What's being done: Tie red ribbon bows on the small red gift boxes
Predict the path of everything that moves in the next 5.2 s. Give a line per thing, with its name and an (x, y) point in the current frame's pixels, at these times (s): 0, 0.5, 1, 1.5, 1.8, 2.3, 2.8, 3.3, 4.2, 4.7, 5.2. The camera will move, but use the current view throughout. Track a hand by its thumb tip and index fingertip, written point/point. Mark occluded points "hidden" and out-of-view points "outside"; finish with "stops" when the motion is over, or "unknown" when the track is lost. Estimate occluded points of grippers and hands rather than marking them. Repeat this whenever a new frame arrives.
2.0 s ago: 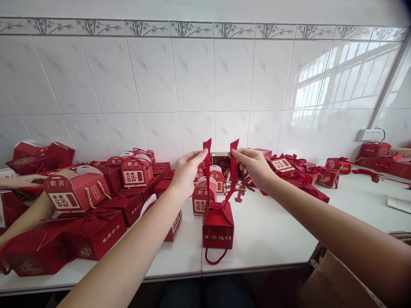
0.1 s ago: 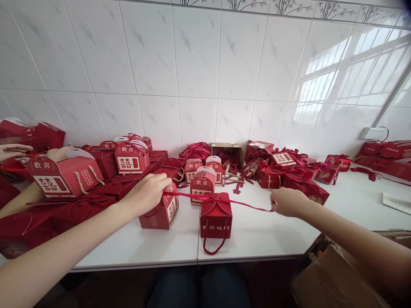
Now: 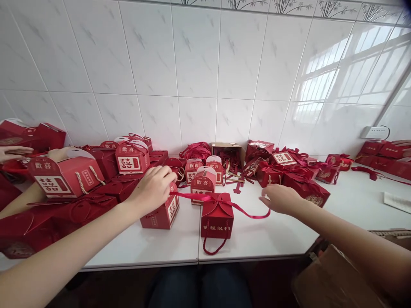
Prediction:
small dark red gift box: (217, 218) (216, 218) (224, 218) (227, 220) (229, 229) (232, 229) (232, 229) (223, 222) (220, 228) (222, 227) (233, 229)
red satin ribbon: (216, 199) (217, 201) (222, 206) (224, 201) (226, 203) (229, 206) (228, 207) (223, 204) (218, 209) (219, 209) (224, 208)
left hand: (168, 184)/(174, 188) (208, 198)/(204, 201) (211, 203)/(200, 210) (214, 201)/(219, 205) (221, 205)/(229, 199) (224, 209)/(231, 215) (220, 205)/(222, 209) (218, 199)/(212, 209) (208, 205)/(199, 212) (211, 203)/(207, 204) (216, 205)/(211, 220)
right hand: (263, 198)/(266, 202) (226, 201)/(235, 203) (234, 202)/(244, 198) (238, 193)/(242, 202) (226, 202)/(231, 206) (231, 214)/(235, 212) (236, 214)/(240, 213) (237, 206)/(241, 208) (240, 216)/(247, 219) (231, 209)/(239, 211) (229, 210)/(229, 213)

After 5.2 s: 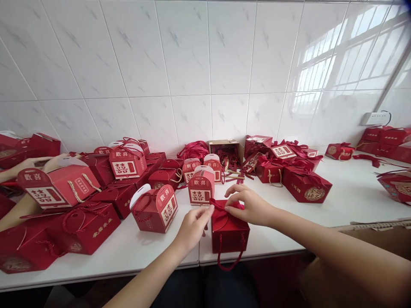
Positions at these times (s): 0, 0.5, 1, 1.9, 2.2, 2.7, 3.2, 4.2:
small dark red gift box: (230, 230) (232, 232) (232, 234) (232, 232) (231, 231) (231, 228) (230, 228) (299, 161)
red satin ribbon: (222, 208) (222, 210) (222, 211) (221, 211) (221, 211) (225, 208) (223, 208) (298, 147)
left hand: (213, 206)/(208, 221) (224, 216)/(211, 225) (221, 217)/(211, 226) (220, 216)/(213, 229) (220, 217)/(217, 228) (206, 236)/(204, 251) (206, 238)/(199, 254) (206, 240)/(197, 254)
right hand: (226, 210)/(226, 213) (228, 215)/(228, 216) (228, 215)/(229, 217) (229, 212)/(230, 216) (229, 212)/(230, 215) (231, 198)/(229, 203) (230, 211)/(229, 213) (303, 148)/(304, 148)

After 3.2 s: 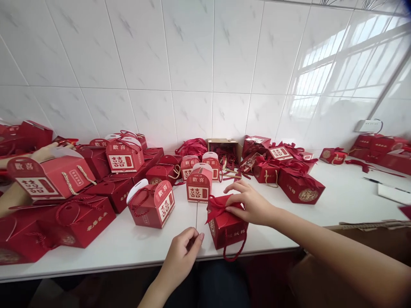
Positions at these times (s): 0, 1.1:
small dark red gift box: (227, 225) (296, 163)
red satin ribbon: (222, 205) (296, 149)
right hand: (228, 209)/(227, 211) (301, 151)/(302, 151)

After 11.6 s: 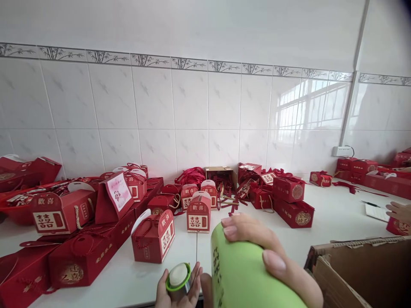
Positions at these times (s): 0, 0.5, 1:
green thermos bottle: (250, 274) (239, 284) outside
right hand: (258, 274)/(228, 237) (216, 278)/(222, 252) outside/(208, 306)

